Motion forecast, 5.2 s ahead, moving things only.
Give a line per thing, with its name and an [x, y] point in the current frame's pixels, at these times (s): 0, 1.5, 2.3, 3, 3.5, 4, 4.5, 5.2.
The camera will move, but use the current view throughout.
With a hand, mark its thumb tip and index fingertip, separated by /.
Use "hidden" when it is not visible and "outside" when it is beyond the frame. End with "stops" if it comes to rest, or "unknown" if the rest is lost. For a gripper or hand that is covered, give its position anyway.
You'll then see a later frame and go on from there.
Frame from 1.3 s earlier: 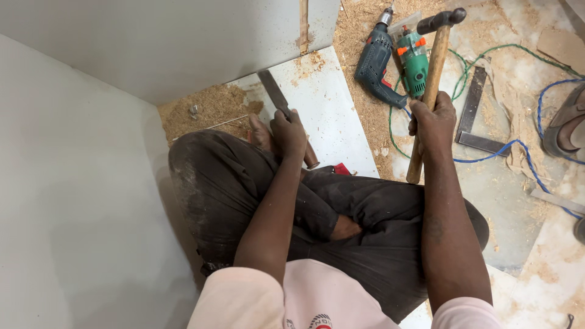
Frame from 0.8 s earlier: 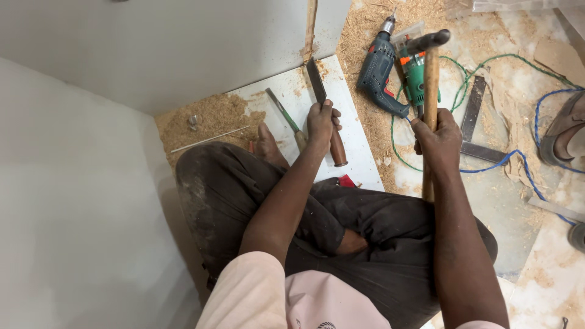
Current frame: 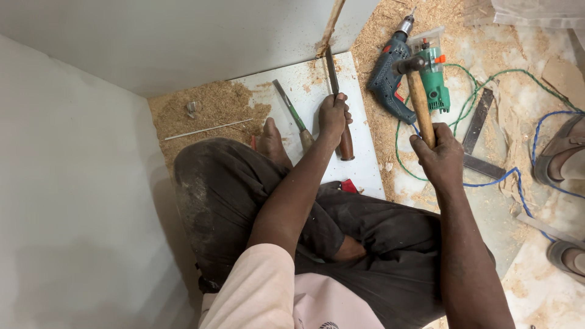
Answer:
ball-peen hammer with wooden handle: [427, 131] [447, 153] [428, 162] [431, 159] [452, 157] [451, 164] [453, 166] [436, 164]
right hand: [412, 136]/[422, 137] [429, 160]/[427, 154] [420, 164]/[416, 160] [422, 163]/[420, 160] [434, 162]/[432, 157] [433, 165]/[435, 162] [434, 169]/[434, 164] [421, 168]/[420, 162]

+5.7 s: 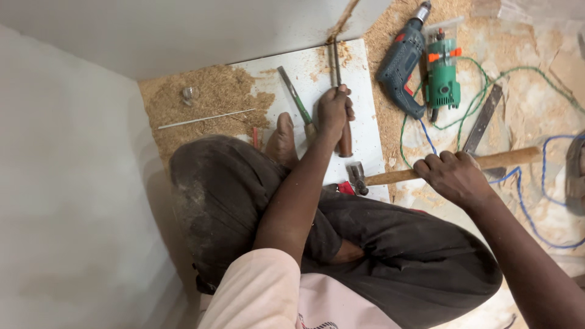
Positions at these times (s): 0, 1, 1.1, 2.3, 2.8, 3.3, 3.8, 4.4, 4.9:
ball-peen hammer with wooden handle: [445, 169] [441, 173] [440, 173] [435, 179] [428, 176] [436, 175] [433, 176] [429, 178] [426, 168]
right hand: [429, 172]/[427, 167] [422, 176]/[422, 169] [421, 176]/[422, 169] [417, 185]/[417, 179] [414, 175]/[413, 171] [418, 176]/[419, 172] [416, 179]/[417, 174] [414, 180]/[414, 174] [406, 173]/[407, 169]

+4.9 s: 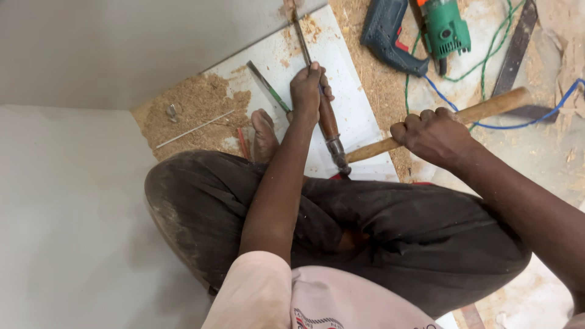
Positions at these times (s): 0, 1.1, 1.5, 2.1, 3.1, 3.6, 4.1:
ball-peen hammer with wooden handle: [431, 129] [435, 130] [439, 131] [437, 132] [442, 131] [441, 122] [436, 137]
right hand: [408, 141]/[408, 135] [412, 136]/[409, 131] [416, 137]/[413, 132] [416, 138]/[412, 131] [416, 136]/[419, 130] [416, 129]/[420, 122] [416, 146]/[418, 140]

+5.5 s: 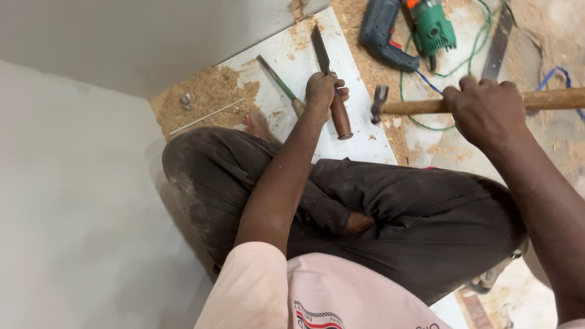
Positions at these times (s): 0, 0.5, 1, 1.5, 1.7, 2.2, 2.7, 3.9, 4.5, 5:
chisel with brown wooden handle: [330, 82] [332, 75] [311, 68] [311, 75] [308, 80] [310, 75] stops
ball-peen hammer with wooden handle: [484, 103] [416, 113] [369, 121] [362, 123] [357, 138] [339, 174] [333, 175] [329, 188] [325, 193] [325, 192]
left hand: [335, 74]/[336, 76] [334, 79]/[330, 66] [315, 70]/[319, 68] [315, 78]/[317, 79] [316, 79]/[315, 80] [317, 76]/[316, 78] [319, 76]/[317, 79] [319, 71]/[316, 74] [317, 74]/[315, 78] [319, 79]/[315, 82]
right hand: [454, 107]/[455, 102] [403, 101]/[407, 104] [358, 112]/[360, 114] [349, 120]/[353, 122] [348, 128]/[350, 130] [341, 157]/[340, 159] [333, 159]/[334, 162] [333, 172]/[330, 174] [328, 173]/[326, 176] [329, 175]/[328, 178]

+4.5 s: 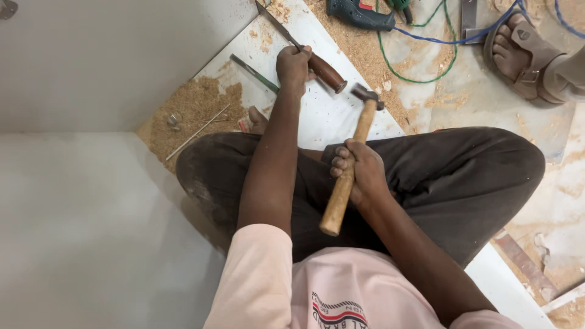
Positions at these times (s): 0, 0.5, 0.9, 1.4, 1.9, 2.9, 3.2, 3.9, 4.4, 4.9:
ball-peen hammer with wooden handle: [351, 160] [351, 159] [352, 161] [346, 162] [349, 163] [361, 159] [361, 162] [361, 162] [373, 148] [366, 152]
left hand: [308, 43]/[305, 49] [311, 48]/[308, 53] [310, 47]/[307, 53] [310, 48]/[308, 53] [309, 49]/[307, 53] [310, 46]/[309, 52] [310, 44]/[308, 50] [311, 44]/[310, 49] [317, 51]/[314, 54] [308, 49]/[306, 51]
right hand: [349, 139]/[348, 142] [351, 140]/[350, 144] [351, 142]/[351, 146] [346, 146]/[345, 147] [346, 144]/[345, 144] [360, 141]/[360, 143] [359, 144]/[359, 145] [356, 146]/[357, 149] [370, 134]/[370, 135] [363, 137]/[364, 138]

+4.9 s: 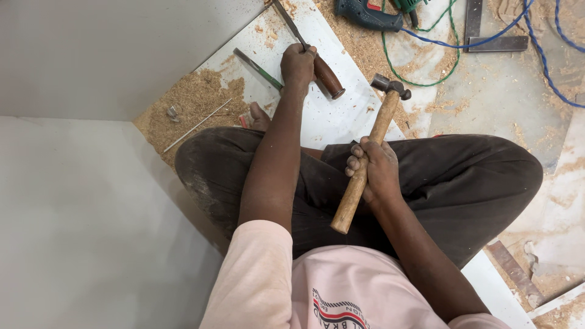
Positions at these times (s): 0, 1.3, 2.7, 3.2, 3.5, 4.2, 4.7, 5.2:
ball-peen hammer with wooden handle: [367, 155] [351, 166] [349, 176] [337, 162] [341, 162] [377, 164] [362, 165] [368, 168]
left hand: [314, 47]/[311, 49] [315, 45]/[313, 48] [312, 50]/[314, 55] [310, 49]/[311, 52] [312, 47]/[311, 51] [315, 54]/[313, 61] stops
right hand: [365, 140]/[365, 141] [347, 152]/[348, 154] [346, 158]/[346, 159] [337, 144]/[339, 148] [337, 143]/[339, 147] [374, 143]/[373, 147] [360, 144]/[358, 147] [367, 146]/[365, 148]

